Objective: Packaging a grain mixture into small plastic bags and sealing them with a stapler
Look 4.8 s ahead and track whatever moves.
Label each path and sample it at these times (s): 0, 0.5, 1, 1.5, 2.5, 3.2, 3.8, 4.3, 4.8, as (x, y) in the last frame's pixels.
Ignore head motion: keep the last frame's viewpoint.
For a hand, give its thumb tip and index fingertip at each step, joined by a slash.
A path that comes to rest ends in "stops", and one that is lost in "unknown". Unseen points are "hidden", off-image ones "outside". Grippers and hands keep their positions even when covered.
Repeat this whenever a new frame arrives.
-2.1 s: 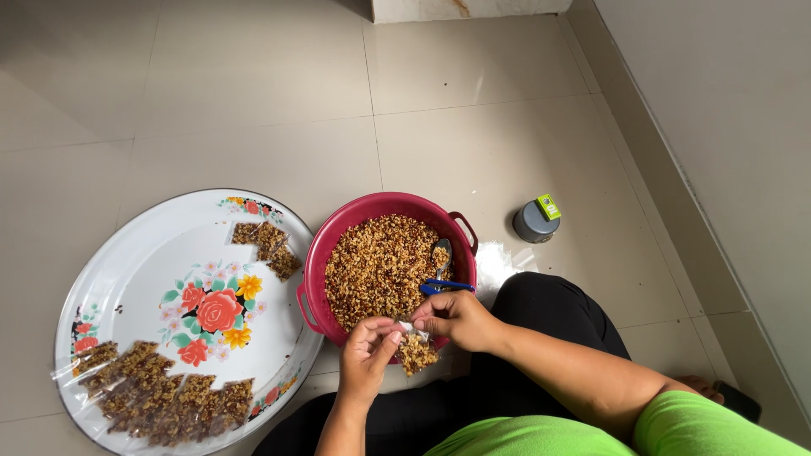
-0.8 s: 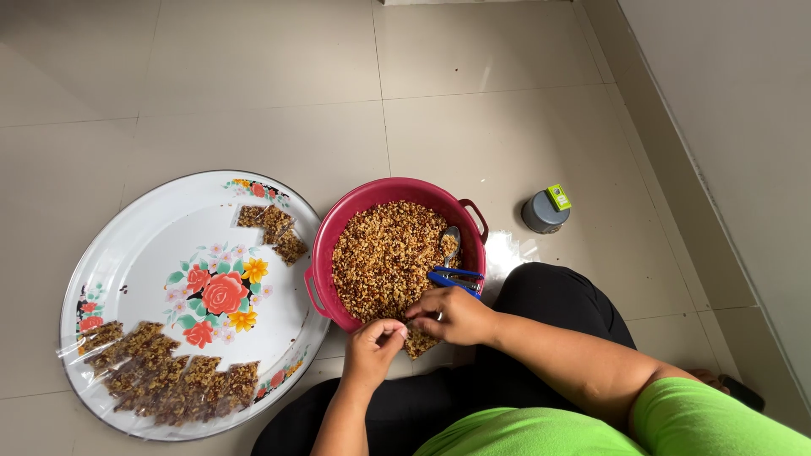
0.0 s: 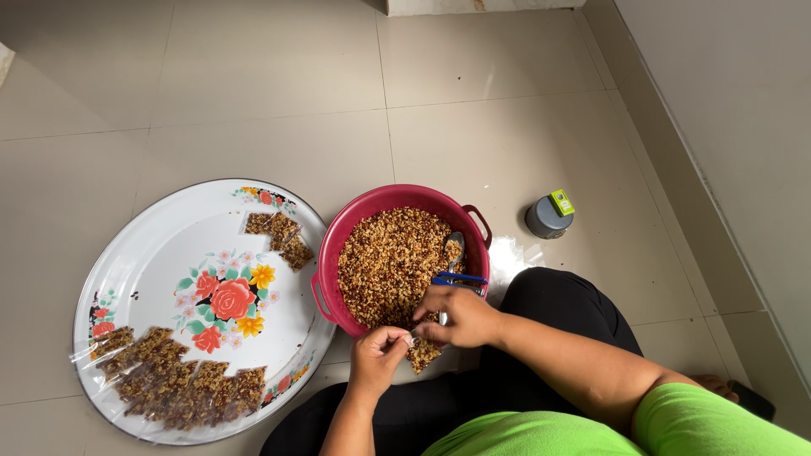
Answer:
blue stapler: (457, 280) (457, 280) (457, 280) (457, 280) (451, 282) (421, 292) stops
left hand: (408, 339)/(409, 340) (407, 338)/(408, 338) (410, 339)/(409, 340) (399, 332)/(400, 318) (396, 329)/(398, 324) (406, 330)/(406, 328) (417, 335)/(399, 305) (418, 334)/(414, 314) (419, 330)/(414, 307)
right hand: (417, 332)/(414, 320) (427, 324)/(428, 322) (418, 333)/(416, 334) (418, 326)/(421, 324) (454, 297)/(464, 277) (412, 311)/(418, 296) (411, 314)/(417, 298) (410, 322)/(419, 307) (411, 316)/(413, 300)

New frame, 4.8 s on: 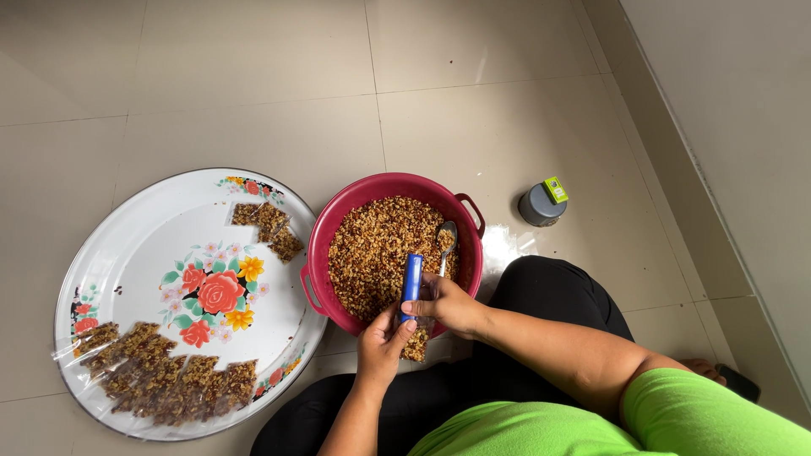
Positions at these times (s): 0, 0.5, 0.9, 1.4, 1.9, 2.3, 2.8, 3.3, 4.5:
small clear bag of grain: (414, 343) (417, 338) (388, 300) (365, 301) (348, 298) stops
blue stapler: (411, 286) (414, 286) (442, 252) (434, 266) (414, 283) (391, 320) (396, 318) (411, 330) (350, 332)
green staple box: (555, 190) (555, 190) (555, 190) (555, 190) (555, 190) (555, 190) (555, 190) (555, 190) (424, 296)
left hand: (412, 322)/(406, 299) (417, 330)/(405, 297) (379, 301)/(375, 298) (351, 309)/(356, 279) (354, 303)/(340, 282) (375, 312)/(376, 301) (381, 314)/(394, 317) (407, 341)/(421, 339) (384, 342)/(375, 311)
right hand: (403, 308)/(405, 291) (405, 307)/(410, 288) (440, 264)/(430, 252) (436, 280)/(418, 264) (419, 293)/(405, 257) (394, 367)/(396, 288) (427, 298)/(414, 282) (444, 222)/(446, 223) (435, 313)/(427, 286)

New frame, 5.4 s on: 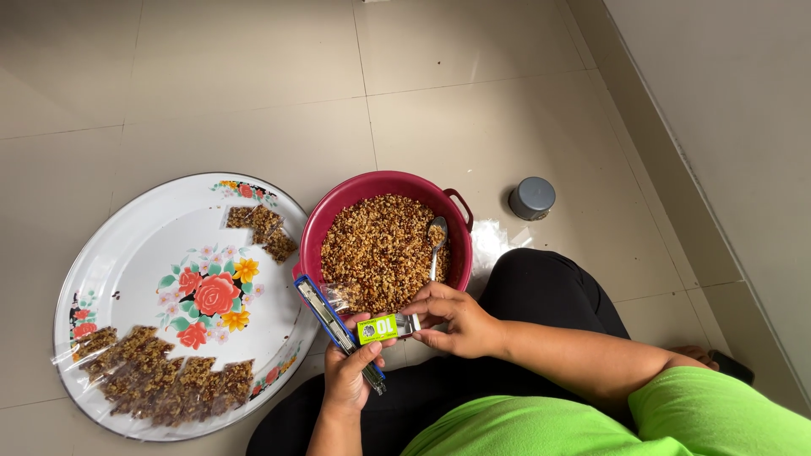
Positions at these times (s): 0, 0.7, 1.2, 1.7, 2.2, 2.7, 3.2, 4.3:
green staple box: (379, 328) (381, 329) (382, 328) (382, 329) (385, 331) (373, 334) (383, 328) (531, 185)
strip of metal staples: hidden hidden (417, 317) (445, 308) hidden hidden hidden hidden
left hand: (378, 344)/(367, 317) (384, 346)/(372, 321) (384, 344)/(374, 318) (382, 345)/(371, 318) (378, 346)/(372, 316) (359, 349)/(357, 321) (371, 345)/(364, 319) (325, 326)/(363, 310)
right hand: (416, 336)/(403, 313) (410, 328)/(407, 318) (427, 328)/(426, 324) (450, 304)/(433, 297) (420, 329)/(424, 327) (408, 339)/(410, 340) (411, 329)/(404, 311) (538, 190)/(545, 189)

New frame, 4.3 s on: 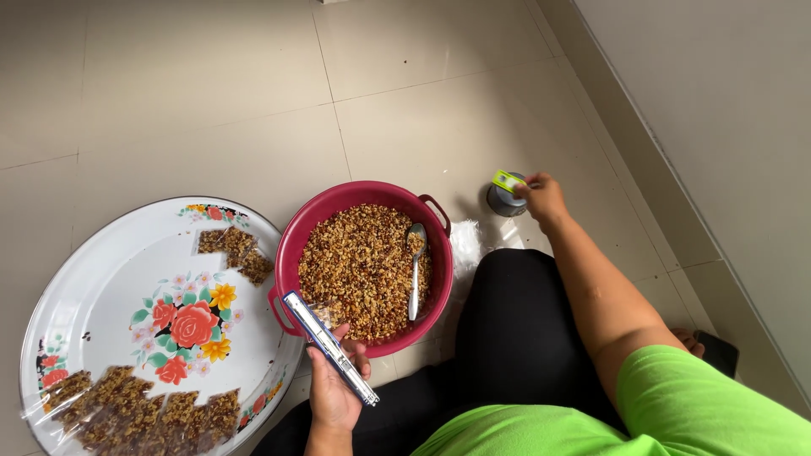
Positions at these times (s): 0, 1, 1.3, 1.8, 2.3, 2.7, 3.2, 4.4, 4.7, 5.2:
blue stapler: (331, 348) (332, 348) (323, 350) (341, 347) (346, 347) (345, 347) (360, 357) (354, 391) (374, 367) (408, 290)
green staple box: (508, 182) (514, 193) stops
strip of metal staples: hidden hidden (421, 275) (357, 363) (355, 371) (354, 377) hidden hidden hidden hidden
left hand: (307, 350)/(347, 327) (312, 344)/(346, 343) (305, 345)/(334, 342) (324, 342)/(351, 336) (330, 341)/(358, 325) (330, 342)/(358, 336) (346, 347)/(385, 353) (331, 350)/(354, 349) (348, 365)/(360, 347) (318, 341)/(305, 313)
right hand: (516, 186)/(523, 184) (514, 194)/(518, 179) (419, 263)/(419, 261) (364, 358)/(359, 359) (362, 374)/(355, 366) (365, 382)/(357, 376) (371, 324)/(363, 287) (364, 429)/(346, 393) (372, 391)/(355, 352) (411, 312)/(423, 279)

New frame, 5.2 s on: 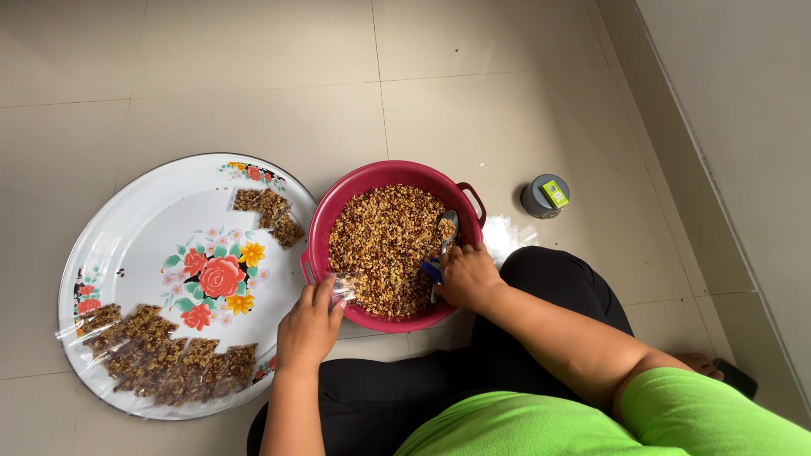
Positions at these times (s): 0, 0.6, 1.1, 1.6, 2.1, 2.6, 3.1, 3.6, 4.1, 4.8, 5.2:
small clear bag of grain: (347, 288) (370, 288) (414, 322) (409, 326) (408, 332) (410, 329) (409, 332) (401, 329) (403, 332) (409, 335) (409, 334)
blue stapler: (433, 271) (444, 270) (454, 269) (454, 269) (454, 269) (454, 269) (454, 269) (443, 269) (432, 268) (407, 277) (408, 275)
left hand: (341, 306)/(332, 277) (341, 295)/(349, 276) (386, 310)/(385, 300) (386, 315)/(387, 308) (392, 317)/(391, 317) (388, 316)/(393, 312) (394, 314)/(392, 313) (383, 311)/(385, 304) (391, 313)/(384, 308) (399, 313)/(393, 308) (393, 306)/(385, 295)
right hand: (433, 293)/(449, 262) (401, 294)/(404, 265) (405, 296)/(394, 291) (403, 303)/(401, 302) (398, 315)/(393, 312) (412, 304)/(412, 302) (408, 312)/(410, 307) (421, 283)/(432, 278) (432, 274)/(442, 256) (399, 289)/(402, 286) (399, 288)/(402, 285)

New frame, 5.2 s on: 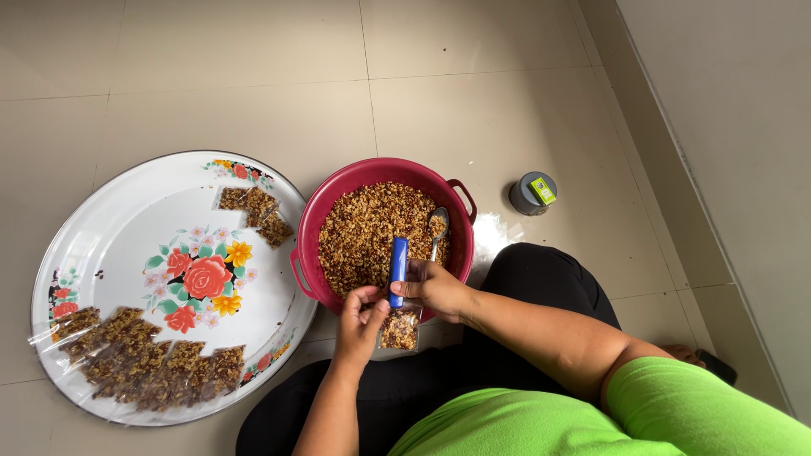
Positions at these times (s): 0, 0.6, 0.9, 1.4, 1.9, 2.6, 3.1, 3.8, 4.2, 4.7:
small clear bag of grain: (399, 329) (400, 336) (399, 336) (399, 335) (400, 334) (399, 322) (397, 325) (380, 313) (380, 316) (389, 324)
blue stapler: (398, 271) (396, 275) (396, 275) (394, 276) (392, 276) (407, 251) (398, 268) (394, 277) stops
left hand: (383, 302)/(375, 291) (402, 307)/(394, 296) (399, 308)/(393, 297) (400, 308)/(394, 297) (400, 308)/(396, 296) (396, 309)/(404, 308) (404, 307)/(407, 307) (404, 315)/(393, 301) (402, 310)/(394, 307) (404, 312)/(395, 310)
right hand: (389, 284)/(391, 281) (386, 296)/(390, 286) (386, 297)/(388, 286) (385, 299)/(387, 284) (385, 298)/(388, 284) (403, 262)/(401, 258) (390, 282)/(391, 275) (387, 294)/(388, 282) stops

